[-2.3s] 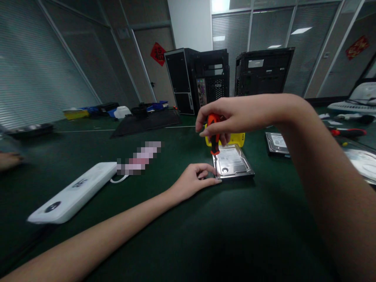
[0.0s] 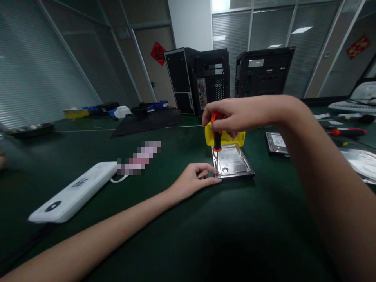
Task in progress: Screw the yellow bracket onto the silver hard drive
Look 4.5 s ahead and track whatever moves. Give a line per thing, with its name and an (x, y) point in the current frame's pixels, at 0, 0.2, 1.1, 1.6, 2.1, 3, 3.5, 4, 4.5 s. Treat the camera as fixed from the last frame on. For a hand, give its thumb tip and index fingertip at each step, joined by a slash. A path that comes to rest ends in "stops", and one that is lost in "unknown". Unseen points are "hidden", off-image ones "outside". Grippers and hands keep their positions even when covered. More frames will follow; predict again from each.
right hand: (211, 133)/(205, 130) (209, 138)/(199, 132) (217, 136)/(199, 133) (218, 136)/(197, 131) (217, 137)/(198, 132) (211, 137)/(200, 134) (211, 138)/(199, 135) (217, 142)/(197, 138) (204, 139)/(204, 136)

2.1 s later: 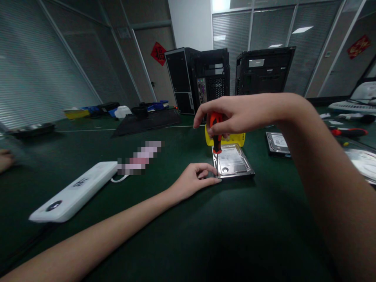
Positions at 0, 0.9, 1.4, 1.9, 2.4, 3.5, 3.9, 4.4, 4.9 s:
right hand: (217, 137)/(199, 132) (212, 136)/(200, 134) (211, 137)/(200, 134) (218, 141)/(198, 138) (204, 138)/(204, 135) (198, 137)/(208, 137) (200, 133)/(203, 130) (206, 148)/(201, 140) (206, 147)/(206, 144)

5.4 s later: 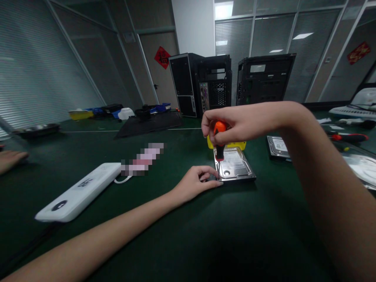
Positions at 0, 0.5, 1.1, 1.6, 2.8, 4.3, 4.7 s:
right hand: (220, 146)/(207, 141) (206, 141)/(206, 140) (203, 144)/(205, 141) (213, 143)/(207, 141) (202, 142)/(214, 142) (206, 140)/(216, 143) (208, 139)/(218, 142)

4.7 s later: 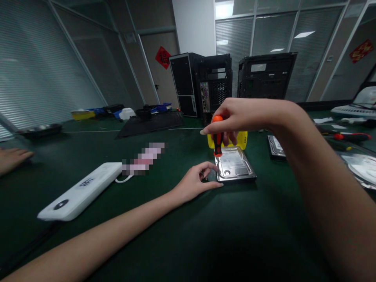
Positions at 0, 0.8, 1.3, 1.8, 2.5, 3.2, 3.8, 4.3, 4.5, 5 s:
orange and black screwdriver: (217, 143) (226, 118) (288, 125) (280, 182) (280, 182) (285, 187) stops
left hand: (222, 185)/(219, 173) (222, 185)/(220, 175) (219, 172)/(221, 162) (227, 136)/(230, 134) (231, 140)/(235, 137) (232, 139)/(231, 141) (228, 139)/(227, 139) (225, 141)/(225, 140) (227, 140)/(226, 140) (219, 145)/(219, 148)
right hand: (208, 139)/(217, 141) (223, 103)/(228, 117) (290, 115)/(287, 121) (278, 155)/(273, 160) (277, 156)/(273, 162) (275, 159)/(271, 165) stops

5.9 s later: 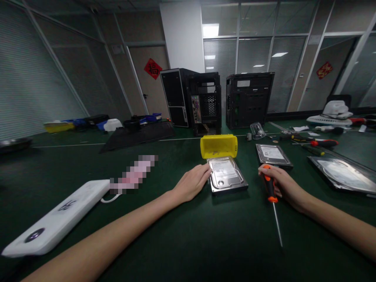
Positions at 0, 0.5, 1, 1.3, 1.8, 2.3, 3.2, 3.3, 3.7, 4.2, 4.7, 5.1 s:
small metal screw: hidden (201, 185) (202, 187) (203, 187) (202, 184) (209, 168) (206, 169) (206, 171) (204, 171) (204, 170) (208, 167) (212, 169)
left hand: (211, 172)/(212, 175) (206, 169)/(205, 178) (200, 186)/(202, 187) (201, 188)/(204, 184) (202, 185)/(203, 185) (209, 169)/(210, 170) (205, 169)/(206, 170) (206, 172)/(207, 171) (205, 171)/(205, 172) (204, 171)/(202, 171) (207, 168)/(208, 168) (211, 169)/(210, 163)

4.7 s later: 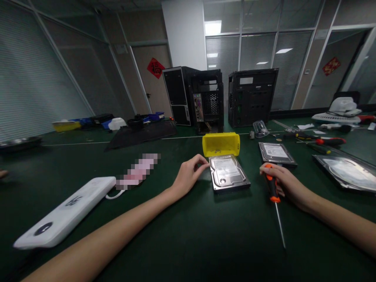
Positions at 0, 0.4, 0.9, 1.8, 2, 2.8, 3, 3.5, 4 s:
orange and black screwdriver: (274, 195) (273, 195) (274, 195) (274, 195) (274, 195) (274, 195) (274, 195) (275, 195) (272, 183)
right hand: (263, 170)/(261, 175) (263, 169)/(260, 174) (264, 170)/(261, 175) (263, 170)/(261, 175) (263, 170)/(260, 175) (263, 170)/(261, 174) (263, 170)/(261, 174) (263, 169)/(260, 174) (270, 160)/(261, 163)

